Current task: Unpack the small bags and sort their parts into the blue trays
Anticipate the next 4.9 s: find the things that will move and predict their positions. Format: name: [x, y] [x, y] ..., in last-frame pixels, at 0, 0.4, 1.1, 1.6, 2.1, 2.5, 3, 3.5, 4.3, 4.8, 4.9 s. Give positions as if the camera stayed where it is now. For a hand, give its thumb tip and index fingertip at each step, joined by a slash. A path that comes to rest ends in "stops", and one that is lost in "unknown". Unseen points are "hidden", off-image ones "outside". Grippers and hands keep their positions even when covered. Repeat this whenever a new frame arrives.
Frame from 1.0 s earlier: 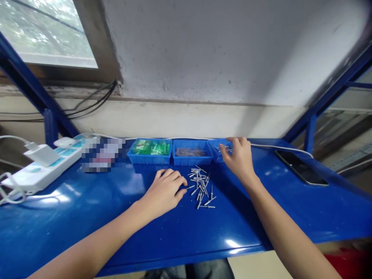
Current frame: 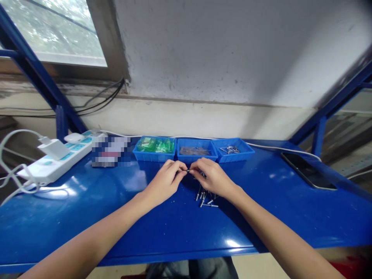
silver rivet: hidden hidden [193, 187] [188, 172] [192, 162] hidden hidden hidden hidden hidden hidden
silver rivet: hidden hidden hidden hidden hidden hidden [194, 187] [188, 169] [189, 168] hidden hidden
left hand: [183, 171]/[186, 171] [185, 170]/[185, 175] [186, 183]/[187, 187] [185, 170]/[184, 176] [194, 180]/[191, 180] [195, 186]/[198, 184] [189, 183]/[189, 184] [182, 168]/[182, 174] [182, 167]/[184, 173] [180, 189]/[181, 191] [179, 188]/[181, 186]
right hand: [193, 172]/[192, 173] [192, 174]/[191, 171] [208, 155]/[206, 153] [192, 171]/[192, 173] [201, 163]/[201, 165] [218, 148]/[220, 144] [202, 160]/[200, 158] [193, 175]/[191, 170] [194, 172]/[191, 169] [228, 144]/[229, 143] [219, 148]/[218, 147]

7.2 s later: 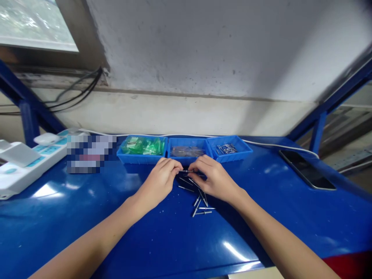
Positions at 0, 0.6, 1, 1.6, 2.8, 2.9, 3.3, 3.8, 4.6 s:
pile of silver rivets: [198, 195] [198, 195] [208, 196] [182, 207] [171, 209] stops
silver rivet: hidden hidden hidden hidden [170, 179] [169, 180] [170, 183] [181, 167] hidden
left hand: [178, 168]/[182, 172] [182, 168]/[184, 175] [222, 200]/[221, 179] [180, 191]/[191, 185] [165, 180]/[168, 176] [165, 181]/[168, 180] [164, 180]/[164, 184] [161, 181]/[171, 177] [164, 182]/[167, 179]
right hand: [192, 173]/[191, 173] [196, 167]/[195, 169] [230, 143]/[230, 141] [186, 199]/[185, 181] [178, 180]/[176, 183] [178, 180]/[176, 183] [174, 184]/[174, 186] [192, 171]/[190, 172] [176, 185]/[175, 185]

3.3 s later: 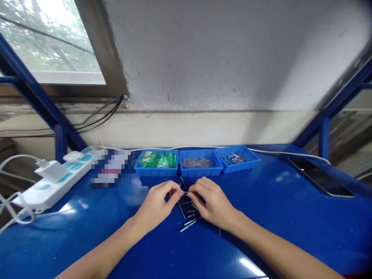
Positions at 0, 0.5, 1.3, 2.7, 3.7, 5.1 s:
silver rivet: [186, 193] [196, 177] hidden hidden hidden hidden
left hand: [180, 191]/[180, 194] [177, 191]/[186, 188] [181, 193]/[183, 189] [184, 193]/[186, 192] [180, 202]/[185, 196] [189, 199]/[188, 198]
right hand: [190, 194]/[190, 196] [206, 181]/[204, 182] [192, 195]/[191, 195] [192, 195]/[191, 195] [232, 158]/[230, 160] [218, 169]/[217, 168]

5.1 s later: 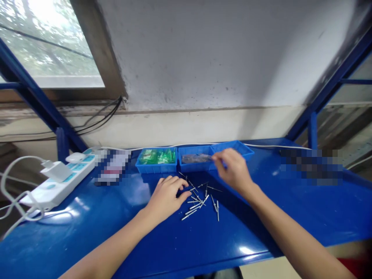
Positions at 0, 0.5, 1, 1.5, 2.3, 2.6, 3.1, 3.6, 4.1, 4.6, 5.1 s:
left hand: [189, 190]/[187, 189] [182, 184]/[184, 188] [180, 181]/[182, 187] [187, 180]/[184, 180] [181, 180]/[184, 179] [181, 178]/[182, 184] [183, 180]/[186, 175] [180, 181]/[184, 183] [182, 180]/[184, 178] [182, 179]/[183, 186] [186, 191]/[186, 187]
right hand: [214, 160]/[213, 160] [191, 187]/[188, 182] [190, 184]/[190, 182] [222, 152]/[222, 151] [191, 183]/[190, 184] [190, 182]/[191, 181] [229, 149]/[230, 148] [192, 181]/[190, 177] [193, 181]/[192, 181] [195, 182]/[192, 181] [228, 150]/[229, 147]

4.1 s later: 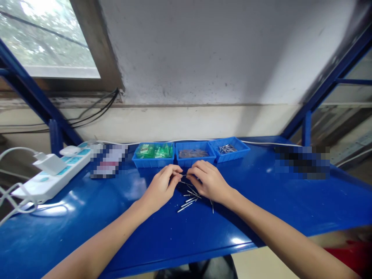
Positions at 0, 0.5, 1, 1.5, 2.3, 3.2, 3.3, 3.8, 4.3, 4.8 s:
silver rivet: hidden hidden [186, 183] [183, 177] [188, 169] hidden hidden hidden hidden hidden
silver rivet: hidden hidden hidden hidden hidden hidden hidden hidden [188, 192] [182, 179]
left hand: [179, 175]/[181, 173] [178, 174]/[180, 181] [182, 185]/[182, 182] [179, 176]/[179, 180] [181, 178]/[184, 180] [177, 175]/[181, 178] [177, 175]/[182, 177] [179, 175]/[180, 179] [182, 188]/[182, 186] [178, 176]/[178, 183]
right hand: [189, 176]/[188, 176] [191, 176]/[189, 176] [224, 145]/[225, 143] [188, 179]/[187, 178] [197, 165]/[197, 166] [190, 178]/[189, 178] [190, 178]/[189, 177] [189, 179]/[188, 175] [228, 144]/[230, 140] [186, 182]/[187, 180]

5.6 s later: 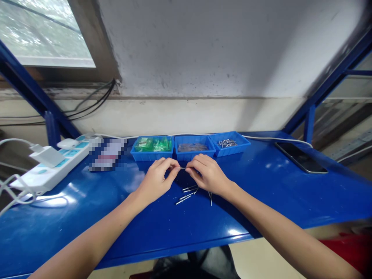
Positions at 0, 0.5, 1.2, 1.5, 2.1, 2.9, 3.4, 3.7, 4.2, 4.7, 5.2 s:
silver rivet: hidden [191, 185] [182, 180] [182, 175] [185, 168] hidden hidden hidden hidden hidden hidden
silver rivet: hidden [189, 190] [189, 190] [189, 190] [189, 190] [187, 182] [184, 169] [185, 168] hidden hidden hidden
silver rivet: hidden hidden hidden hidden hidden [187, 195] [187, 195] [187, 195] [187, 195] [186, 182] [183, 171]
left hand: [178, 169]/[178, 168] [187, 185]/[184, 183] [178, 176]/[177, 177] [179, 175]/[179, 177] [179, 170]/[180, 173] [184, 181]/[182, 183] [180, 170]/[180, 172] [177, 167]/[179, 172] [188, 187]/[184, 184] [179, 180]/[179, 183] [180, 171]/[179, 175]
right hand: [187, 171]/[188, 170] [223, 139]/[223, 137] [186, 177]/[184, 170] [184, 179]/[184, 174] [187, 171]/[187, 169] [209, 149]/[209, 145] [188, 170]/[188, 170] [187, 172]/[187, 168] [223, 140]/[224, 140] [194, 162]/[193, 158] [188, 171]/[187, 171]

